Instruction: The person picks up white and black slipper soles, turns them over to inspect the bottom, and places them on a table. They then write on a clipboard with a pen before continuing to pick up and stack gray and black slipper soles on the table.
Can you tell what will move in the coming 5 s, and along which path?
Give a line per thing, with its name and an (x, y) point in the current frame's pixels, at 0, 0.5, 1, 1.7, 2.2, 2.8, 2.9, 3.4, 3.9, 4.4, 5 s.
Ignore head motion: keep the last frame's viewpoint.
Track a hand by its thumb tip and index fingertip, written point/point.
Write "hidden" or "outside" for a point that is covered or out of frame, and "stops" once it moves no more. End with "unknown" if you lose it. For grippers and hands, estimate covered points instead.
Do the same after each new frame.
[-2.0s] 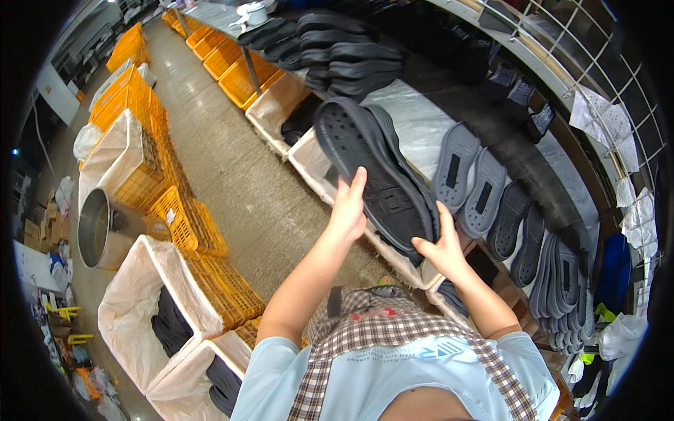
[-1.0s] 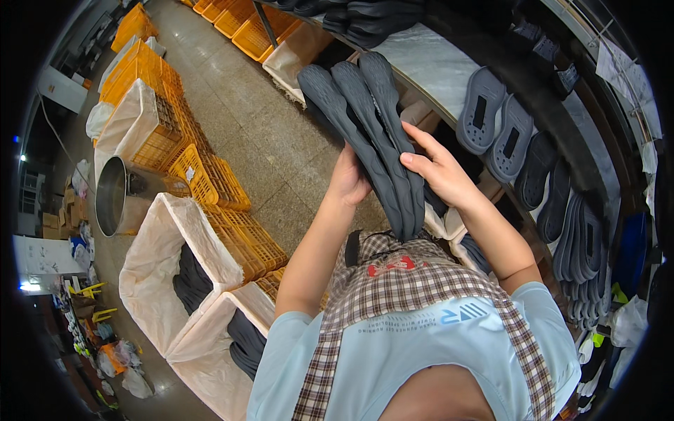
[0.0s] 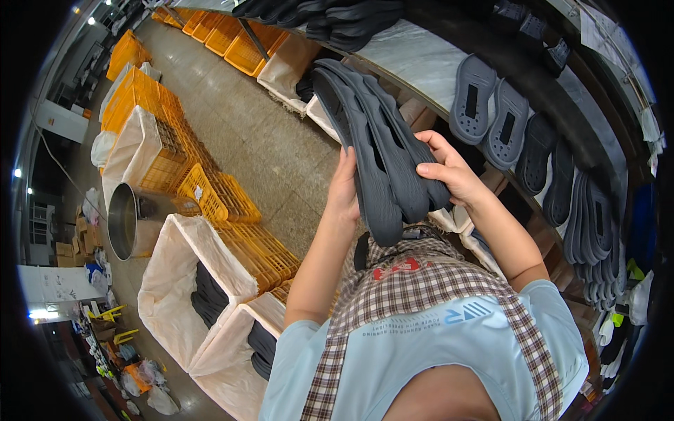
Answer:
stack of black slipper soles: (379, 149) (379, 159) (465, 145) (576, 180) stops
stack of black slipper soles: (554, 57) (554, 57) (554, 57) (554, 57) (554, 57) (556, 67) (558, 67) (557, 65) (362, 105) (358, 146) (366, 147)
left hand: (353, 146)/(368, 134) (376, 147)/(402, 143) (450, 153)/(422, 114) (432, 169)/(430, 158) (431, 158)/(430, 151) (395, 180)/(391, 178) (396, 180)/(393, 177) (420, 145)/(412, 132) (348, 117)/(344, 100) (329, 142)/(360, 126) (345, 148)/(367, 134)
right hand: (421, 163)/(410, 139) (416, 200)/(413, 160) (492, 173)/(485, 133) (590, 176)/(582, 176) (594, 122)/(594, 121) (556, 73)/(557, 81) (560, 77)/(561, 83) (578, 88)/(573, 88) (415, 182)/(432, 117) (390, 150)/(383, 123) (393, 141)/(388, 126)

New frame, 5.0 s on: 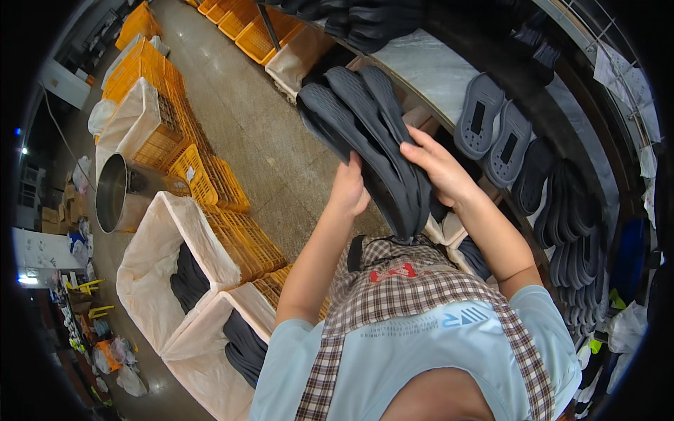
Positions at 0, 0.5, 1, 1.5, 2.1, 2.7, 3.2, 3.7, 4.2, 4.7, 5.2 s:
stack of black slipper soles: (374, 147) (375, 141) (386, 159) (387, 156) (405, 160) (543, 171) (548, 183) stops
stack of gray slipper soles: (543, 61) (543, 61) (543, 61) (543, 61) (543, 61) (543, 61) (543, 61) (543, 61) (543, 61) (545, 87) (550, 84)
left hand: (352, 146)/(373, 135) (371, 159)/(367, 140) (365, 149)/(383, 138) (363, 155)/(383, 145) (394, 148)/(417, 149) (543, 155)/(537, 160) (553, 157)/(530, 152) (386, 177)/(385, 163) (345, 185)/(343, 171) (347, 156)/(342, 151) (347, 156)/(344, 151)
right hand: (403, 145)/(397, 130) (403, 184)/(401, 147) (427, 160)/(413, 136) (429, 174)/(417, 154) (441, 184)/(433, 159) (526, 246)/(522, 243) (506, 236)/(502, 235) (467, 171)/(484, 149) (498, 99)/(506, 99) (548, 96)/(548, 104) (554, 99)/(553, 103)

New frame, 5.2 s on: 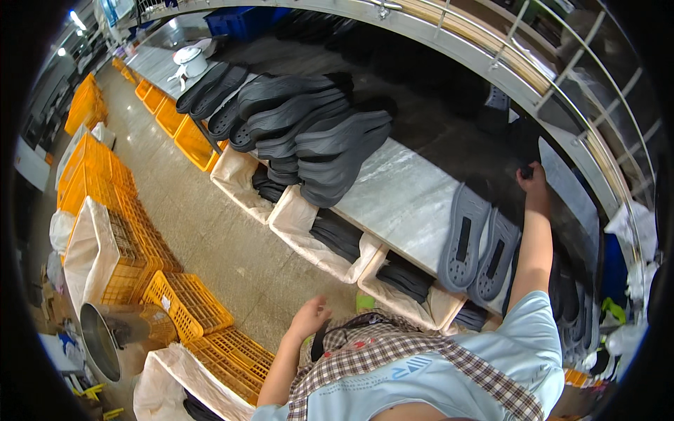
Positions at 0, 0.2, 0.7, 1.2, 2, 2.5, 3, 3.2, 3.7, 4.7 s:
stack of gray slipper soles: (524, 145) (518, 176) (316, 296) (219, 298) (231, 316) (226, 307) (231, 309) (239, 307) (330, 275) (512, 242)
left hand: (330, 310)/(324, 300) (321, 312)/(318, 297) (280, 295)/(300, 275) (215, 285)/(235, 270) (202, 310)/(221, 285) (217, 306)/(230, 288) (227, 309)/(226, 281) (233, 311)/(230, 279) (333, 315)/(296, 257) (338, 306)/(342, 290)
right hand: (530, 163)/(528, 165) (529, 204)/(526, 200) (390, 348)/(385, 301) (270, 327)/(262, 291) (254, 298)/(234, 276) (258, 332)/(246, 287) (275, 344)/(258, 297) (282, 343)/(267, 297) (347, 318)/(367, 257) (525, 238)/(521, 241)

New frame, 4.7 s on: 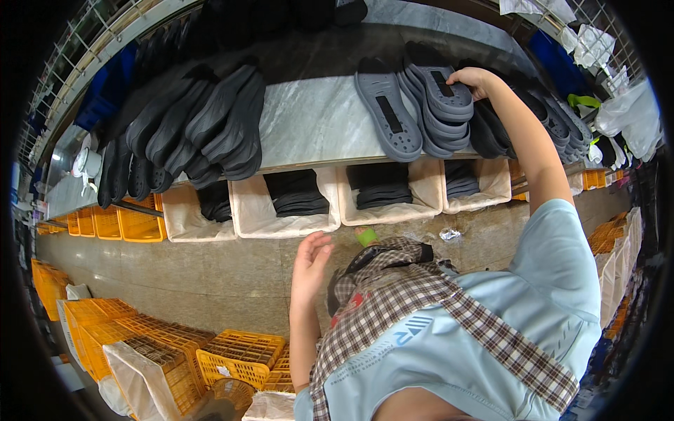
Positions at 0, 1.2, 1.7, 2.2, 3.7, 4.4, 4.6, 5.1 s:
stack of gray slipper soles: (350, 11) (350, 11) (353, 13) (378, 13) (224, 320) (239, 317) (241, 323) (243, 330)
left hand: (328, 247)/(321, 231) (320, 240)/(315, 229) (316, 255)/(311, 251) (316, 254)/(310, 246) (249, 313)/(230, 298) (234, 324)/(232, 301) (239, 327)/(243, 304) (245, 327)/(248, 306)
right hand: (447, 81)/(447, 87) (394, 23)/(396, 21) (355, 20)/(361, 25) (427, 11)/(424, 12) (276, 336)/(229, 295) (274, 299)/(250, 290) (278, 310)/(246, 289) (299, 323)/(257, 296)

